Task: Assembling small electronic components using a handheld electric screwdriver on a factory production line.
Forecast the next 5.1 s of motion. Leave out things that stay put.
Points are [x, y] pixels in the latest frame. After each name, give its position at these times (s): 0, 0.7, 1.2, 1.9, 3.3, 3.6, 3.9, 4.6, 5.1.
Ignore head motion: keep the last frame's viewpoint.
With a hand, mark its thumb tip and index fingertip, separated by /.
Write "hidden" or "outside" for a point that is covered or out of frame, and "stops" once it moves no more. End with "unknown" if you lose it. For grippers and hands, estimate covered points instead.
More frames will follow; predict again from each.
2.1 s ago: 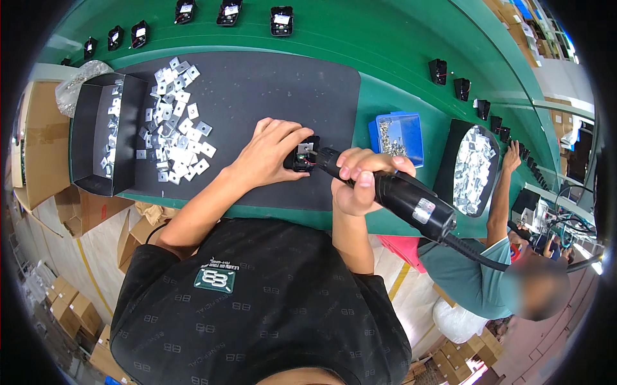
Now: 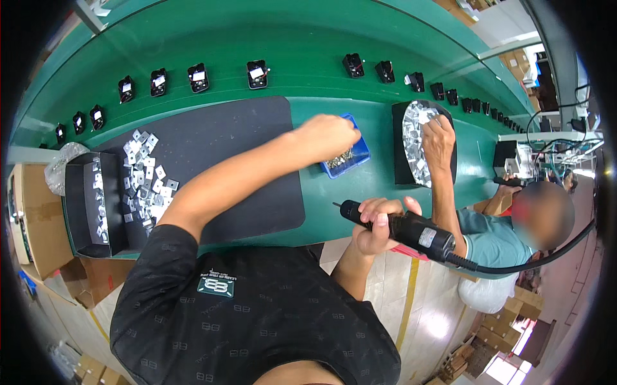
black electric screwdriver: [403, 229] [398, 232] [412, 235] [381, 247] [411, 216] [421, 225] [422, 229] [391, 205] [323, 177]
black plastic component housing: [353, 65] [353, 65] [353, 65] [353, 65] [353, 65] [353, 65] [340, 61] [251, 168] [244, 175]
small square metal plate: hidden hidden hidden hidden [294, 85] [338, 55] [330, 59] [254, 166] [249, 171]
left hand: [346, 145]/[343, 139] [335, 149]/[338, 147] [300, 216]/[308, 208] [283, 224]/[285, 218] [289, 90]/[282, 87] [335, 56]/[327, 52] [328, 61]/[324, 55] [253, 168]/[258, 150] [262, 196]/[266, 153]
right hand: [382, 215]/[411, 197] [375, 218]/[405, 203] [421, 241]/[445, 206] [388, 274]/[427, 235] [399, 220]/[412, 188] [405, 228]/[421, 199] [405, 230]/[422, 203] [386, 207]/[405, 173] [304, 169]/[335, 146]

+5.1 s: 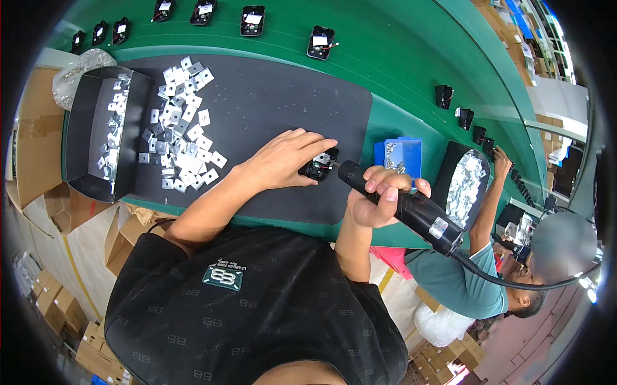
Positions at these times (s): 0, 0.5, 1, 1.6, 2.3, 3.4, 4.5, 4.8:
black electric screwdriver: [405, 204] [401, 199] [401, 199] [426, 226] [430, 260] [438, 265] [453, 286] [452, 288]
black plastic component housing: [319, 163] [321, 165] [321, 165] [325, 157] [338, 44] stops
small square metal plate: [322, 159] [324, 161] [323, 161] [326, 152] [338, 42] stops
left hand: [311, 180]/[336, 141] [313, 182]/[337, 146] [313, 182]/[338, 147] [318, 174]/[340, 137] [410, 113]/[415, 104] [403, 160]/[408, 159] [368, 209]/[375, 205] [367, 209]/[372, 207]
right hand: [392, 190]/[425, 181] [386, 183]/[417, 173] [383, 182]/[413, 175] [416, 226]/[452, 204] [421, 251]/[445, 239] [431, 253]/[453, 244] [449, 303]/[483, 288] [446, 308]/[480, 296]

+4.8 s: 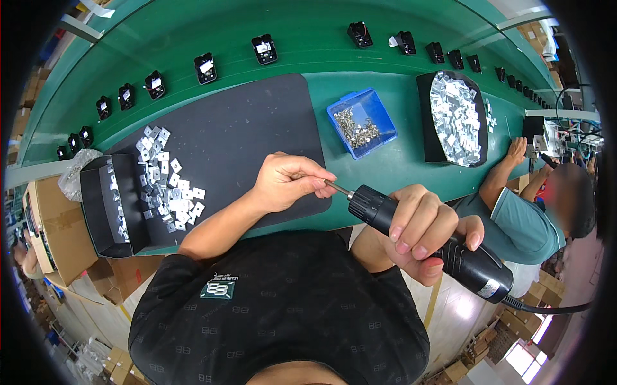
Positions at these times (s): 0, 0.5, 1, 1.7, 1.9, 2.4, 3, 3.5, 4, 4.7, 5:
black electric screwdriver: [432, 241] [435, 237] [443, 219] [432, 209] [433, 204] [407, 185] [402, 186] [407, 193] [405, 196] [357, 153] [348, 149]
black plastic component housing: [360, 35] [360, 35] [360, 35] [352, 36] [338, 38] [258, 146] [263, 144] [263, 144] [269, 144] [277, 157] [279, 157]
small square metal plate: hidden hidden hidden hidden hidden hidden [168, 156] [237, 144] [265, 138] [279, 153] [280, 153]
left hand: [322, 184]/[329, 179] [325, 188]/[328, 179] [331, 193]/[343, 160] [353, 52]/[349, 36] [342, 54]/[336, 42] [266, 165]/[263, 153] [165, 163]/[165, 152] [234, 150]/[229, 142] [268, 143]/[263, 130] [281, 177]/[279, 133] [283, 177]/[280, 132]
right hand: [435, 270]/[481, 241] [434, 263]/[474, 232] [436, 239]/[470, 204] [404, 204]/[426, 180] [405, 201]/[425, 175] [400, 187]/[410, 146] [396, 185]/[408, 150] [395, 194]/[410, 156] [389, 198]/[405, 161] [334, 144]/[364, 113] [324, 142]/[354, 112]

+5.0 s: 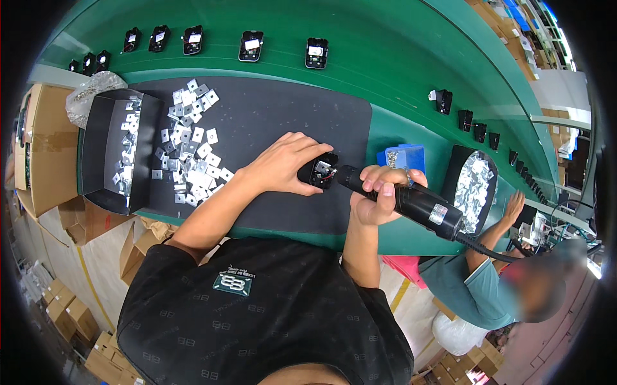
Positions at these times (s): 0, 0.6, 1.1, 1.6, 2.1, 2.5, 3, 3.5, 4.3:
black electric screwdriver: [403, 199] [395, 193] [390, 186] [396, 190] [396, 191] [396, 192] [392, 190] [400, 194] [437, 260]
black plastic component housing: [316, 53] [316, 53] [316, 53] [316, 53] [316, 53] [316, 53] [316, 53] [316, 53] [342, 64]
small square metal plate: [322, 167] [322, 168] [322, 169] [324, 171] [324, 171] [325, 170] [326, 171] [327, 172] [349, 64]
right hand: [388, 185]/[418, 170] [373, 179]/[398, 169] [358, 171]/[392, 154] [374, 177]/[409, 159] [372, 177]/[407, 161] [356, 175]/[385, 170] [355, 180]/[389, 157] [366, 193]/[411, 151] [423, 250]/[449, 235]

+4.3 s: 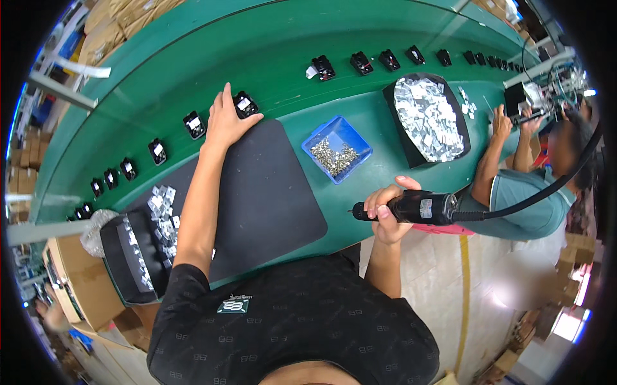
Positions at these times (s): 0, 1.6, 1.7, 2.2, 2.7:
black electric screwdriver: [407, 207] [435, 233] [432, 233] [424, 236] [405, 222]
left hand: [255, 115]/[227, 87] [322, 206]/[328, 198] [322, 209]/[328, 201] [319, 212]/[326, 205] [293, 218]/[298, 193]
right hand: [382, 206]/[404, 175] [431, 253]/[465, 196] [429, 255]/[463, 200] [421, 257]/[453, 208] [415, 238]/[433, 188]

